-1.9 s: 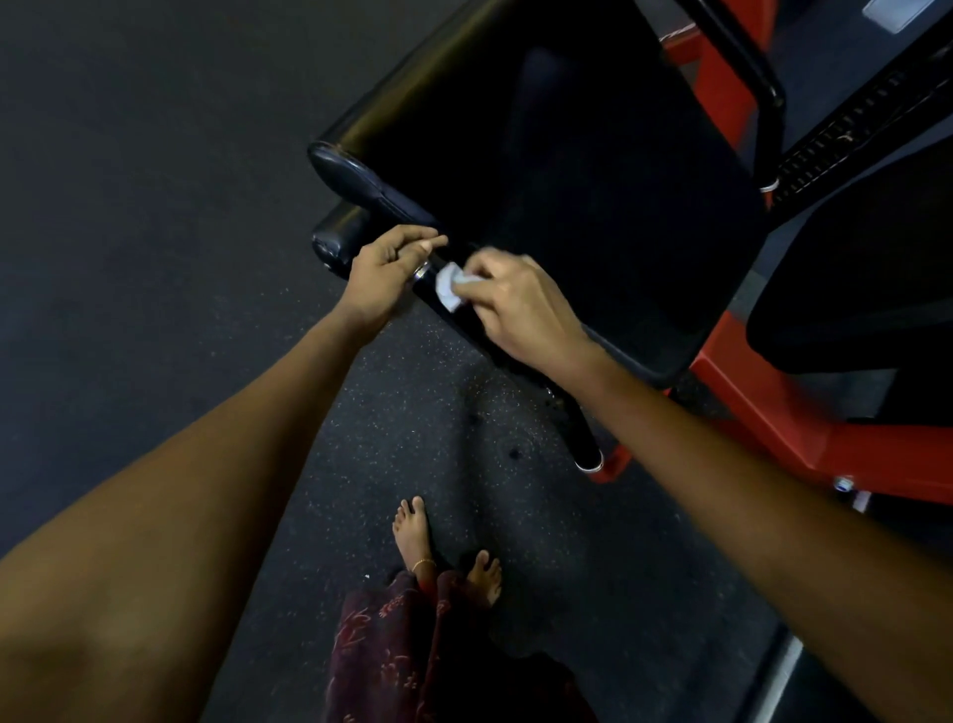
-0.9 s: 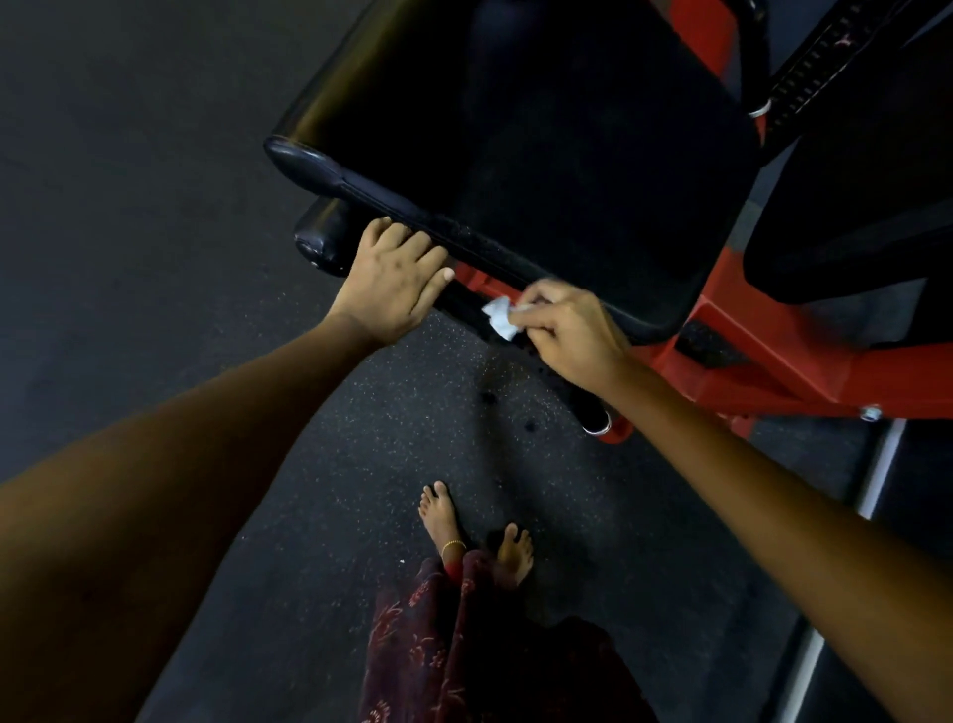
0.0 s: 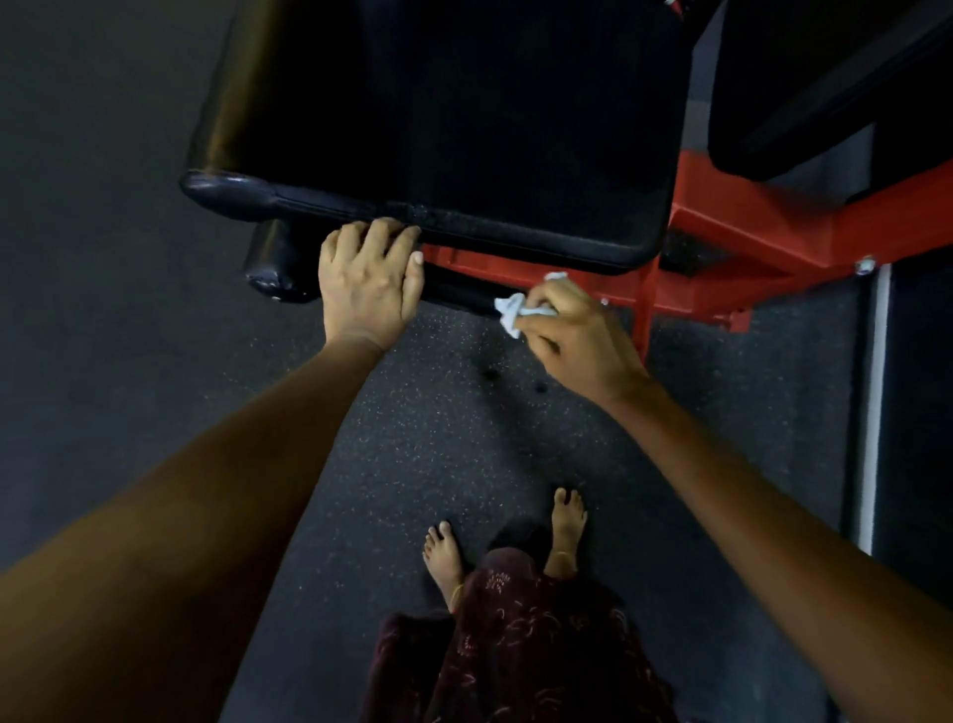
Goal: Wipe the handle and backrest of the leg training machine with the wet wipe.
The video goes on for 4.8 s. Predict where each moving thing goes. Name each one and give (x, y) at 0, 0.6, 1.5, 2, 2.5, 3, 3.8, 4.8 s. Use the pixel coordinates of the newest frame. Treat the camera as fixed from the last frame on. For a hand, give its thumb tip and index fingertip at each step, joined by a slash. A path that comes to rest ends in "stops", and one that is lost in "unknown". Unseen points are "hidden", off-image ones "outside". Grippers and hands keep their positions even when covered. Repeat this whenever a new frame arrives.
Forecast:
white wet wipe: (515, 312) (540, 315) (548, 305) (575, 318) (604, 337) (601, 332) (587, 334) (546, 338)
left hand: (409, 247)/(402, 227) (411, 248)/(404, 218) (409, 248)/(400, 229) (500, 348)/(473, 261) (499, 353)/(470, 260) (496, 350)/(470, 260) stops
right hand: (533, 320)/(522, 327) (550, 323)/(542, 316) (561, 318)/(561, 299) (594, 335)/(596, 315) (616, 351)/(615, 331) (621, 352)/(610, 341) (590, 356)/(599, 341) (548, 354)/(548, 341)

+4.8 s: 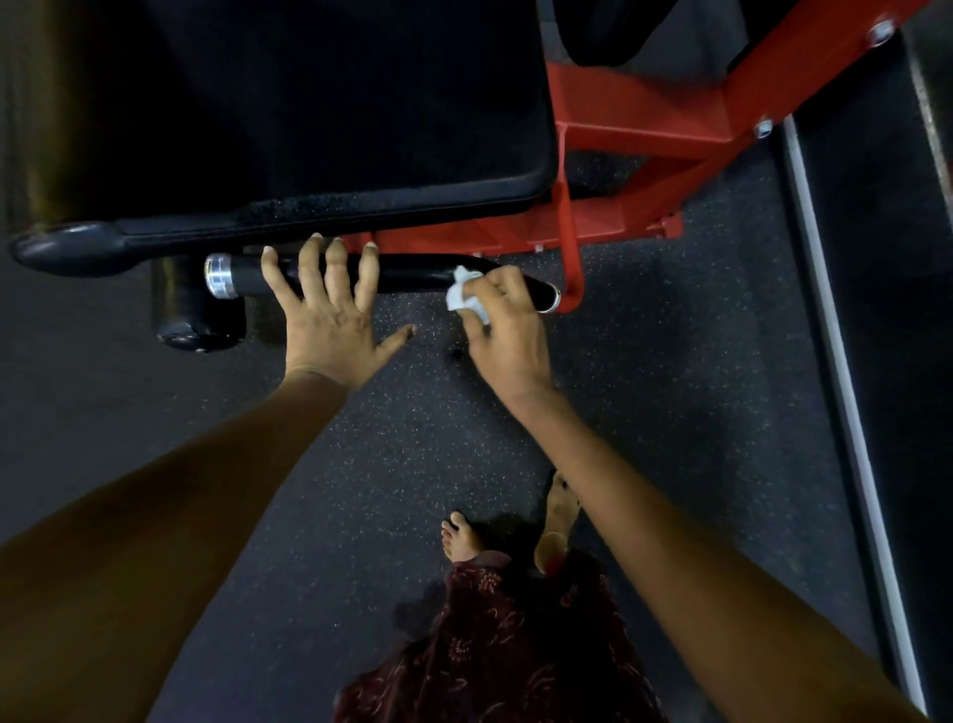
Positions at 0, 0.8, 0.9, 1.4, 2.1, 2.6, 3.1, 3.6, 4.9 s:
white wet wipe: (465, 294) (507, 290) (482, 289) (436, 289) (342, 289) (228, 284) (215, 266) (236, 256) (367, 261)
left hand: (412, 323)/(354, 244) (404, 318)/(356, 241) (402, 319)/(356, 241) (363, 321)/(306, 228) (236, 284)/(202, 238) (209, 268)/(234, 244) (162, 257)/(231, 239) (223, 265)/(231, 237) (212, 266)/(186, 239)
right hand: (473, 310)/(467, 297) (521, 301)/(516, 291) (500, 299)/(495, 294) (451, 299)/(441, 295) (380, 295)/(355, 290) (258, 292)/(241, 288) (228, 264)/(223, 264) (243, 265)/(242, 257) (387, 262)/(369, 252)

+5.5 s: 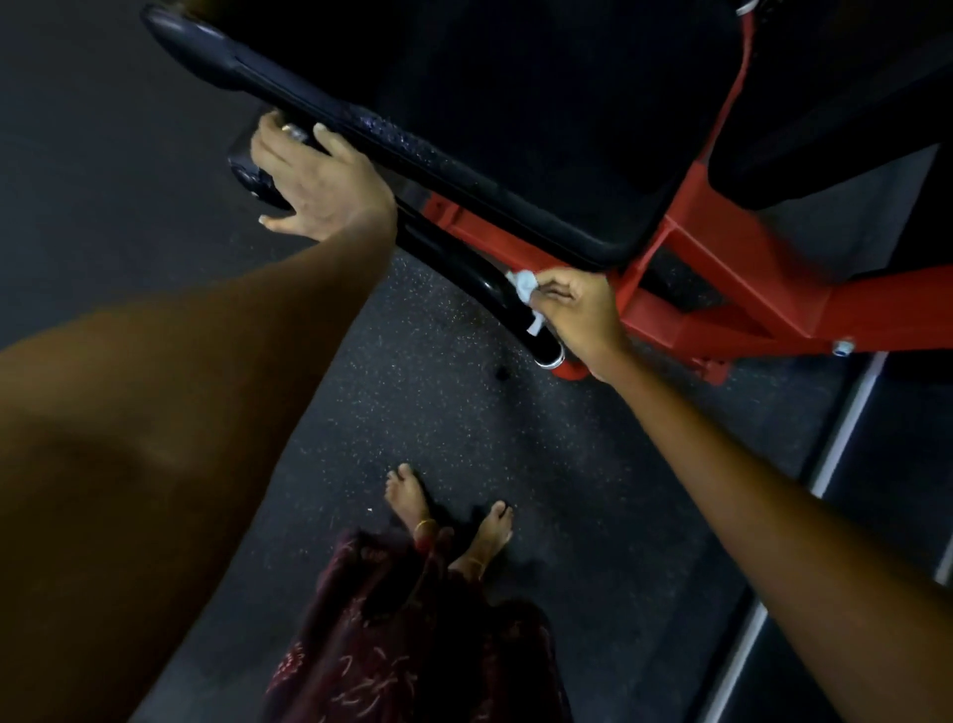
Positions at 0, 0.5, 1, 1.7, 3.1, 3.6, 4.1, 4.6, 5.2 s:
white wet wipe: (527, 292) (551, 335) (544, 330) (518, 286) (315, 162) (300, 162) (328, 199) (376, 226) (380, 232)
right hand: (532, 300)/(525, 290) (558, 332)/(547, 319) (547, 317)/(533, 307) (511, 281)/(495, 279) (319, 163)/(320, 159) (317, 150)/(315, 161) (354, 197)/(353, 211) (397, 206)/(387, 221) (406, 207)/(410, 221)

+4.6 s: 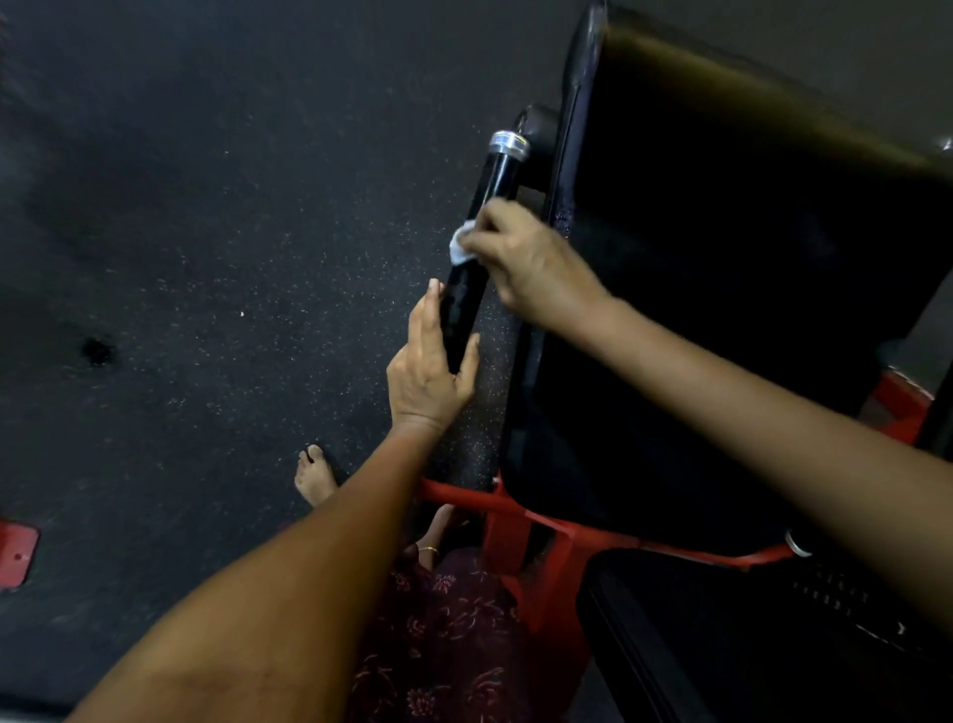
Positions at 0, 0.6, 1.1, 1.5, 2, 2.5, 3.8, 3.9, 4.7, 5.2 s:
white wet wipe: (462, 243) (456, 248) (469, 211) (501, 133) (495, 131) (501, 157) (456, 293) (461, 270) (409, 419) (418, 376)
left hand: (475, 334)/(438, 282) (473, 334)/(440, 286) (473, 333)/(438, 285) (474, 335)/(439, 284) (473, 335)/(440, 284) (475, 336)/(444, 286) (510, 216)/(540, 171) (511, 217)/(539, 173) (483, 285)/(505, 274) (481, 288)/(506, 275)
right hand: (485, 258)/(470, 253) (486, 267)/(474, 273) (494, 192)/(478, 208) (516, 123)/(501, 120) (530, 134)/(503, 122) (509, 176)/(508, 184) (462, 301)/(463, 296) (470, 271)/(471, 269) (414, 435)/(407, 427) (417, 388)/(417, 382)

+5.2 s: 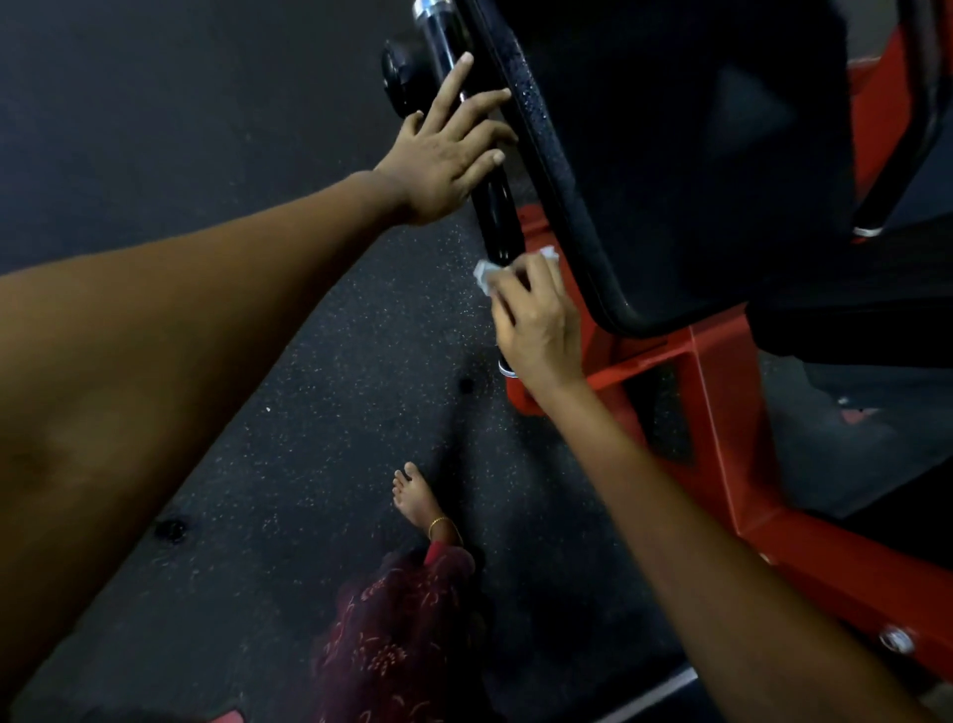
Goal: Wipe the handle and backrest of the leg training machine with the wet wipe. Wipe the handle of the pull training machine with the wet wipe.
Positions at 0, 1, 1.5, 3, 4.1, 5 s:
white wet wipe: (493, 274) (512, 298) (506, 220) (473, 109) (415, 49) (376, 83)
left hand: (495, 152)/(502, 137) (501, 153)/(510, 136) (502, 154)/(512, 135) (457, 93)/(420, 100) (510, 223)/(448, 178) (336, 306)/(255, 257)
right hand: (499, 286)/(495, 281) (515, 280)/(517, 278) (506, 251)/(512, 240) (469, 111)/(465, 104) (432, 59)/(434, 74) (356, 21)/(365, 49)

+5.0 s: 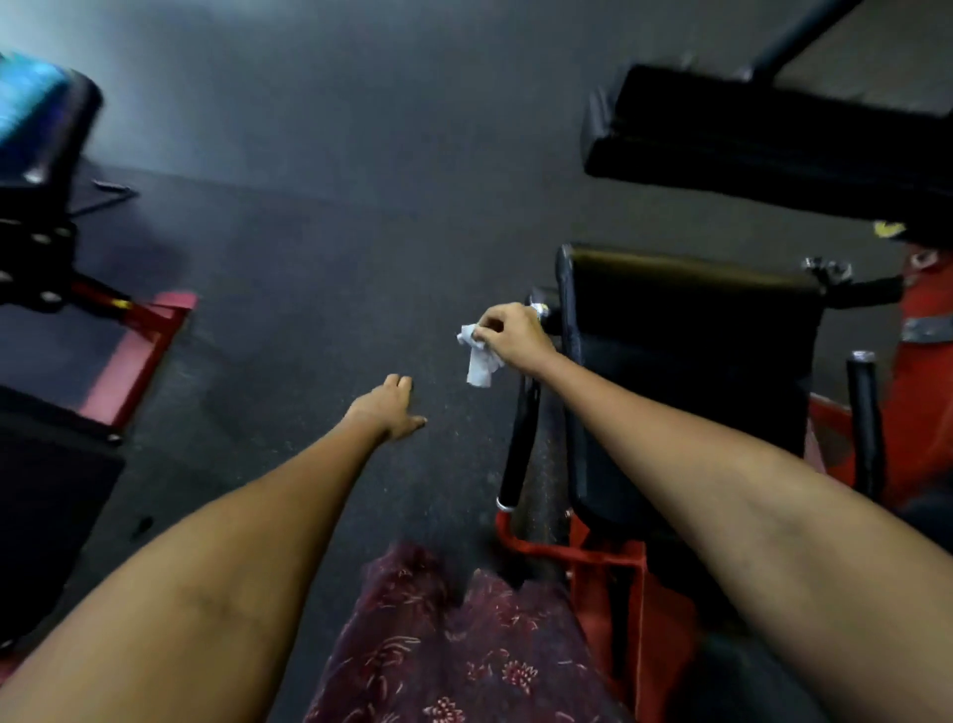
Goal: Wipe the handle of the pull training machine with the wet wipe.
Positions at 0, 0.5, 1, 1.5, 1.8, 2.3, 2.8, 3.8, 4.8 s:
white wet wipe: (479, 353) (173, 222) outside hidden hidden hidden hidden hidden outside
left hand: (425, 417)/(407, 383) (106, 336)/(78, 295) outside unknown
right hand: (482, 336)/(481, 342) (130, 191)/(139, 189) outside unknown

